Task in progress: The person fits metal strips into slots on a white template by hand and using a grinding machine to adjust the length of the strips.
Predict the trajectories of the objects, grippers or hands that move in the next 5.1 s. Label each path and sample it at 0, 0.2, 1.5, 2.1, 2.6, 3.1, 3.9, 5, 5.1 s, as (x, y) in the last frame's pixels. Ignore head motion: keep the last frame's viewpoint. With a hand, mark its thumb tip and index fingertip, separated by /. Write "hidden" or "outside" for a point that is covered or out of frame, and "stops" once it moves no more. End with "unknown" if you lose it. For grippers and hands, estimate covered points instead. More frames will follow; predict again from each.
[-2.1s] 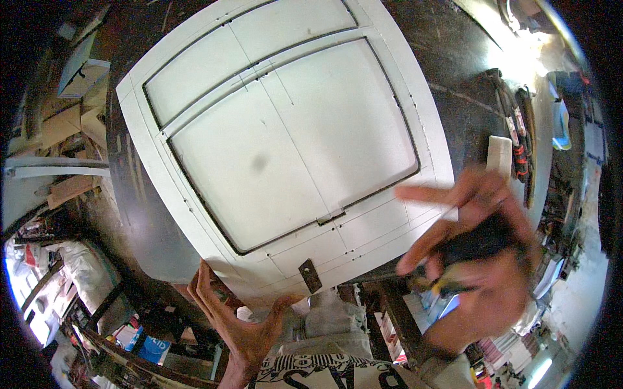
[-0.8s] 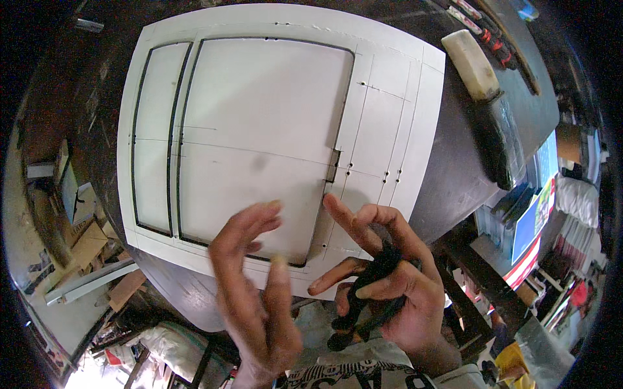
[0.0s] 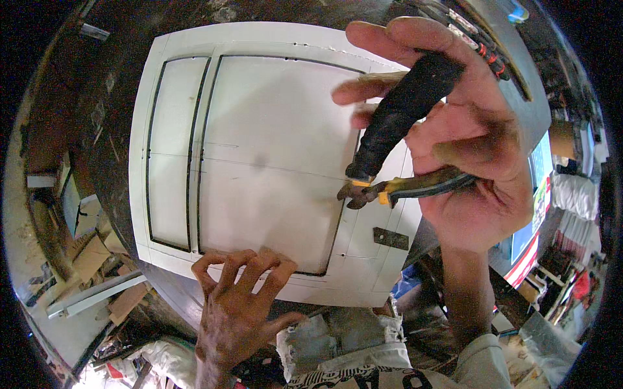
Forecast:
white template board: (275, 163) (275, 163) (253, 194) (215, 223) stops
black and yellow cutting pliers: (399, 156) (401, 154) (473, 266) (451, 134) (442, 126) (441, 176) hidden hidden hidden
left hand: (299, 320)/(289, 263) (295, 309)/(289, 265) (306, 351)/(305, 342) (263, 359)/(232, 354) (253, 356)/(219, 357) (243, 374)/(225, 373) outside outside outside
right hand: (480, 148)/(415, 5) (457, 148)/(439, 63) (462, 271)/(441, 232) (446, 161)/(452, 150) (425, 128)/(440, 108) (252, 342)/(248, 340) unknown

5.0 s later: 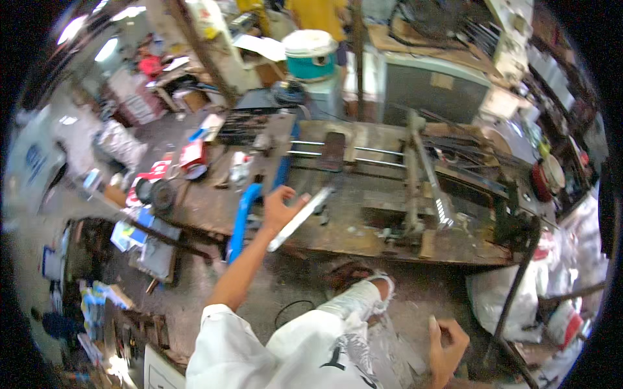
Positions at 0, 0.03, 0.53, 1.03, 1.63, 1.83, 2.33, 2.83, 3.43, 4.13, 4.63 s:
rusty bench shear lever: (516, 277) (516, 277) (516, 277) (516, 277) (516, 277) (516, 277) (516, 277) (516, 277) (509, 270) (546, 227) (544, 241)
left hand: (309, 203)/(296, 200) (309, 189)/(297, 188) (330, 141)/(322, 149) (319, 150)/(317, 155) (320, 150)/(317, 155) (318, 151)/(315, 156) (332, 118)/(327, 116) (479, 145)/(476, 138) (483, 188)/(480, 183) (484, 186)/(485, 180) (473, 190)/(470, 188)
right hand: (438, 323)/(439, 326) (441, 311)/(442, 316) (430, 164)/(439, 157) (348, 140)/(351, 142) (346, 146)/(347, 152) (360, 145)/(361, 146) (361, 234)/(363, 239) (485, 316)/(485, 317) (501, 312)/(489, 328) (569, 274)/(567, 292) (567, 289)/(568, 297)

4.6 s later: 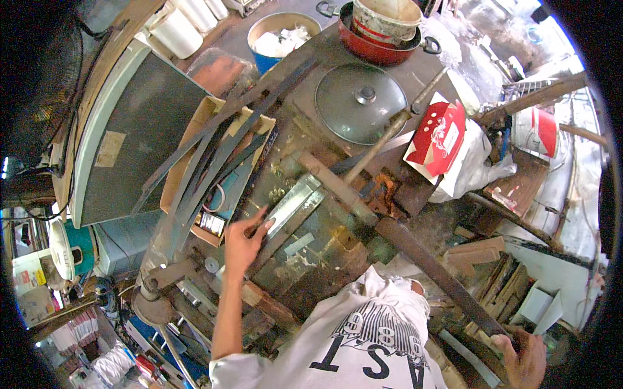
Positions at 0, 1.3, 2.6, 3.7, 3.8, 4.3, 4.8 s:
dark flat metal strip: (284, 209) (296, 203) hidden outside outside outside outside
rusty bench shear lever: (438, 274) (403, 261) (442, 255) stops
left hand: (265, 221)/(260, 213) (284, 210)/(276, 210) outside outside outside outside outside
right hand: (505, 337)/(516, 321) (438, 295)/(446, 285) outside (182, 368)/(184, 362) (178, 347)/(182, 338) (176, 308)/(184, 297) (173, 306)/(187, 299)

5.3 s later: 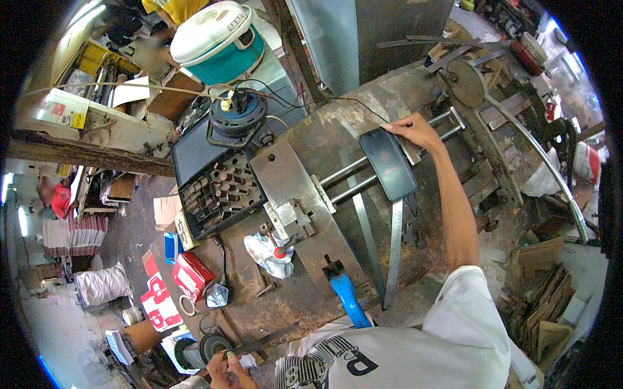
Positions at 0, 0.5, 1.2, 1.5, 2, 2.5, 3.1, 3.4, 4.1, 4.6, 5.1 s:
dark flat metal strip: (265, 340) (263, 338) (242, 368) outside outside outside outside outside outside outside outside
left hand: (228, 355)/(222, 353) (229, 356)/(223, 354) (207, 373)/(210, 372) outside outside outside outside outside outside outside outside
right hand: (387, 129)/(391, 129) (388, 130)/(388, 125) (263, 387)/(262, 376) outside outside outside outside outside outside outside outside

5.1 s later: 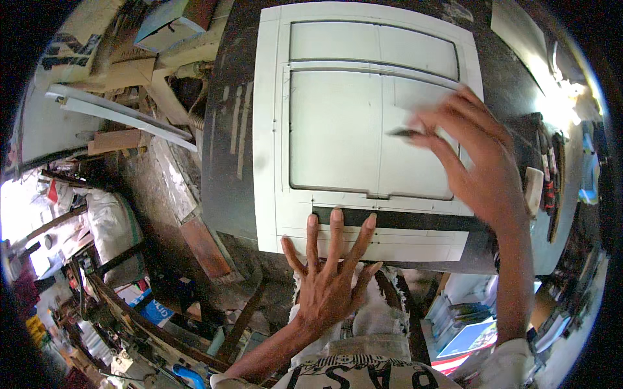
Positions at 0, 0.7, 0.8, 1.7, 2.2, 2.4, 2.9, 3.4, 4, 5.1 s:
small dark blade with a hole: (404, 133) (438, 224) (434, 225) (439, 221) (431, 241) (462, 191) (480, 159) hidden hidden hidden
dark flat metal strip: (399, 220) (403, 222) (402, 223) (399, 226) (399, 221) (393, 218) (434, 233) (44, 291) (74, 302) (123, 328)
rusty bench shear lever: hidden hidden hidden hidden hidden hidden hidden (76, 288) (76, 288) (82, 307)
left hand: (373, 265)/(371, 224) (376, 269)/(372, 226) (381, 266)/(387, 228) (381, 263)/(398, 232) (374, 258)/(391, 227) (375, 260)/(395, 225) (210, 345)/(170, 304) (60, 306)/(61, 303) (83, 316)/(85, 315) (126, 336)/(131, 336)
right hand: (422, 139)/(423, 127) (429, 245)/(444, 224) (428, 247)/(438, 225) (434, 243)/(440, 222) (414, 267)/(424, 243) (457, 209)/(467, 192) (522, 259)/(525, 245) unknown

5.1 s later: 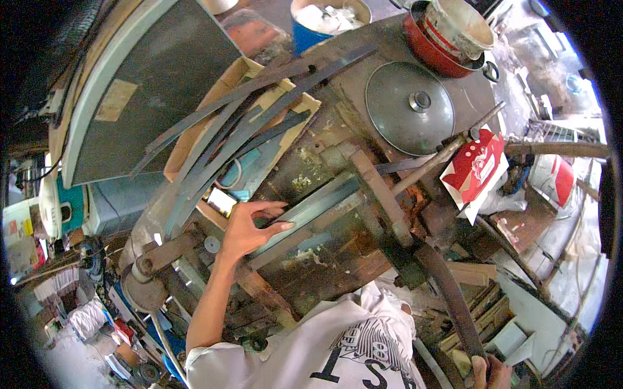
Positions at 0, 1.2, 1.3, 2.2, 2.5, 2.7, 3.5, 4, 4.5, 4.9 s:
dark flat metal strip: (316, 204) (343, 187) (343, 186) (337, 188) (346, 167) (328, 182) outside (220, 368) (204, 361) (186, 352)
rusty bench shear lever: (450, 297) (445, 306) (445, 306) (427, 282) (443, 258) (440, 241) (427, 322) stops
left hand: (290, 226)/(282, 205) (335, 196)/(321, 197) (334, 196)/(320, 196) (335, 194)/(318, 196) (331, 175)/(314, 168) (326, 190)/(307, 187) outside (221, 371)/(220, 371) (187, 370)/(187, 369) (183, 347)/(180, 340)
right hand: (476, 361)/(483, 351) (468, 366)/(477, 360) (468, 366)/(476, 359) (443, 326)/(445, 319) (433, 295)/(428, 291) (435, 282)/(435, 286) outside (179, 314)/(164, 301) (183, 331)/(187, 325) (178, 349)/(184, 344)

